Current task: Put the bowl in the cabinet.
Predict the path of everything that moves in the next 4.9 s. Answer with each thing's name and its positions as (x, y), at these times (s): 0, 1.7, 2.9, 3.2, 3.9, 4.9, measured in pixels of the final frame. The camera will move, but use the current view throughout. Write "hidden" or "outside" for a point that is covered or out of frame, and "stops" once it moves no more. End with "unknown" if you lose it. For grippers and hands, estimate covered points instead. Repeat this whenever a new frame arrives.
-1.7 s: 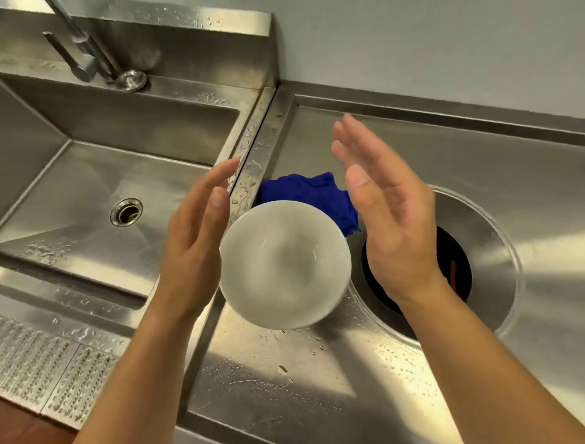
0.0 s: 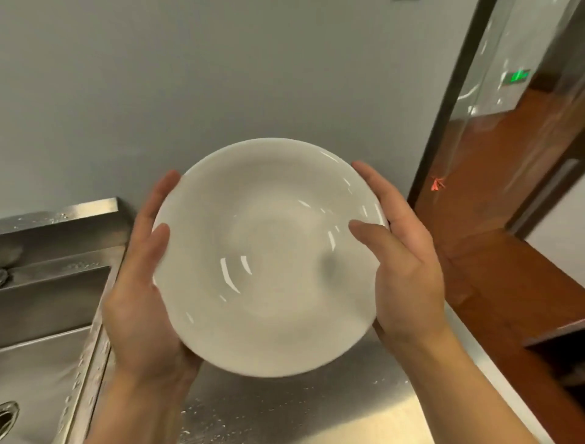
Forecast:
white ceramic bowl: (271, 257) hidden outside outside outside hidden

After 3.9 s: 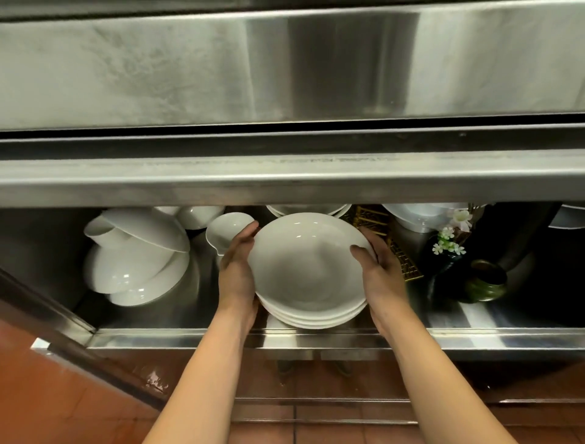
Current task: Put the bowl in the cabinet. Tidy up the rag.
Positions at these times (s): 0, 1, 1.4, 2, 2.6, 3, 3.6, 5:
white ceramic bowl: (309, 265) outside hidden hidden hidden hidden hidden hidden

